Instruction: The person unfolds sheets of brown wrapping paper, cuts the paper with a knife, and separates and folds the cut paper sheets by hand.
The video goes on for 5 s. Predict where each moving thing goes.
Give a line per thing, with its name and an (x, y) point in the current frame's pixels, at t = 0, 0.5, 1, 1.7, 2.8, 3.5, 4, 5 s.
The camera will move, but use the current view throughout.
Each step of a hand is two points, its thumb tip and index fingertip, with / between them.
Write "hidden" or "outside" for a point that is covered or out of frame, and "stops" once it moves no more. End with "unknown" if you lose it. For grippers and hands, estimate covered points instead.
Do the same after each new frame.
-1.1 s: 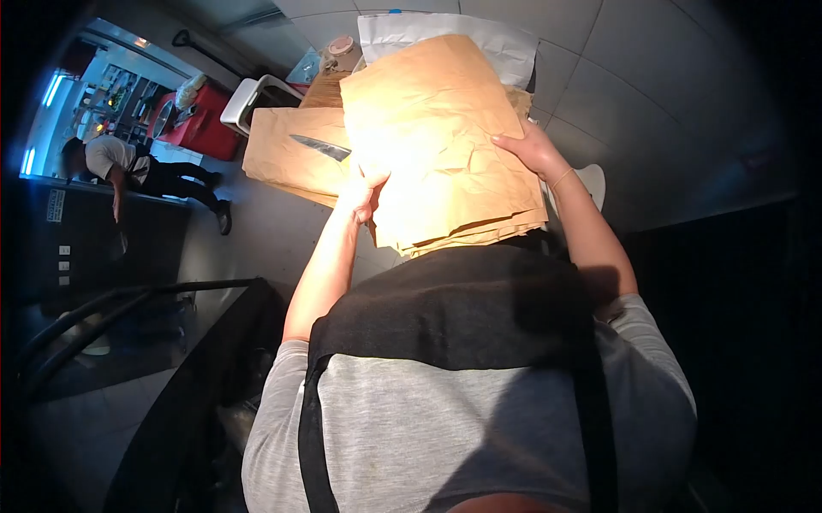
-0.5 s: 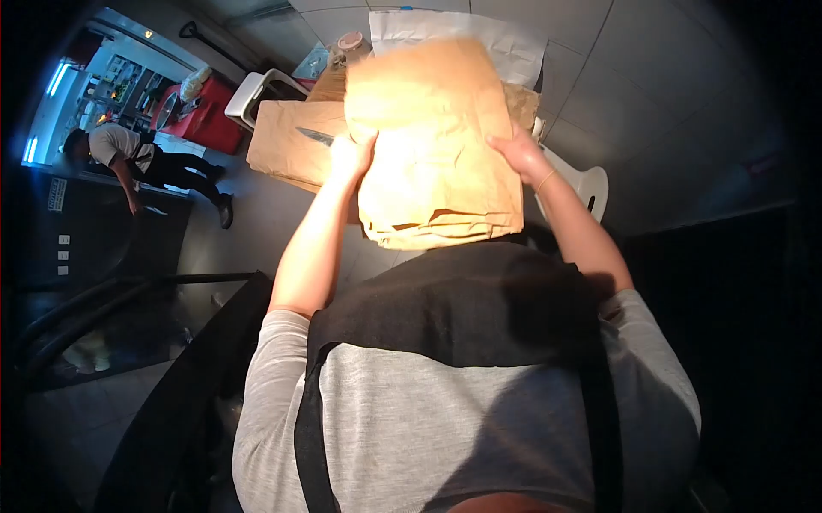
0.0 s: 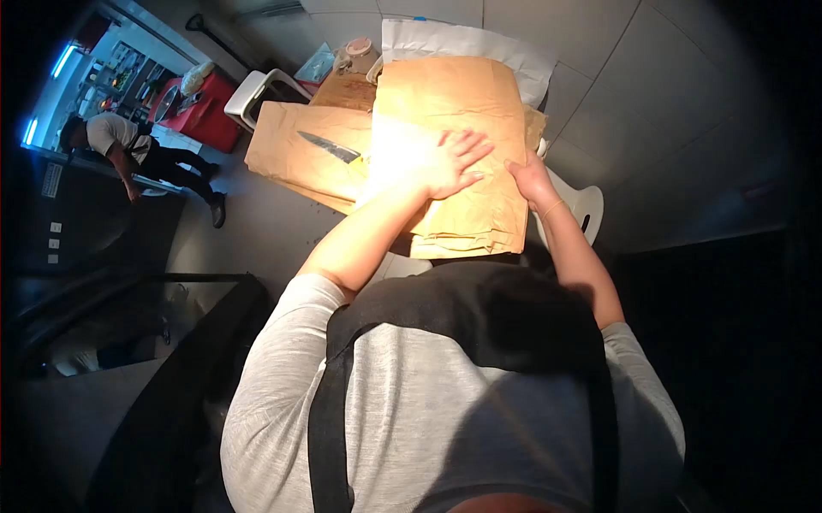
stack of brown paper sheets: (450, 154) (433, 139) (427, 130) (443, 157) (484, 151) (416, 151) (462, 104) (403, 147)
left hand: (480, 175)/(492, 144) (375, 146)/(361, 127) (362, 118)/(365, 120) (436, 191)/(443, 185) (434, 220)/(436, 229) (367, 208)/(364, 204) (349, 118)/(317, 77) (359, 158)/(341, 160)
right hand: (503, 158)/(507, 150) (511, 143)/(510, 122) (501, 69)/(496, 70) (471, 194)/(466, 189) (489, 192)/(479, 199) (496, 187)/(477, 162) (546, 13)/outside (419, 166)/(421, 127)

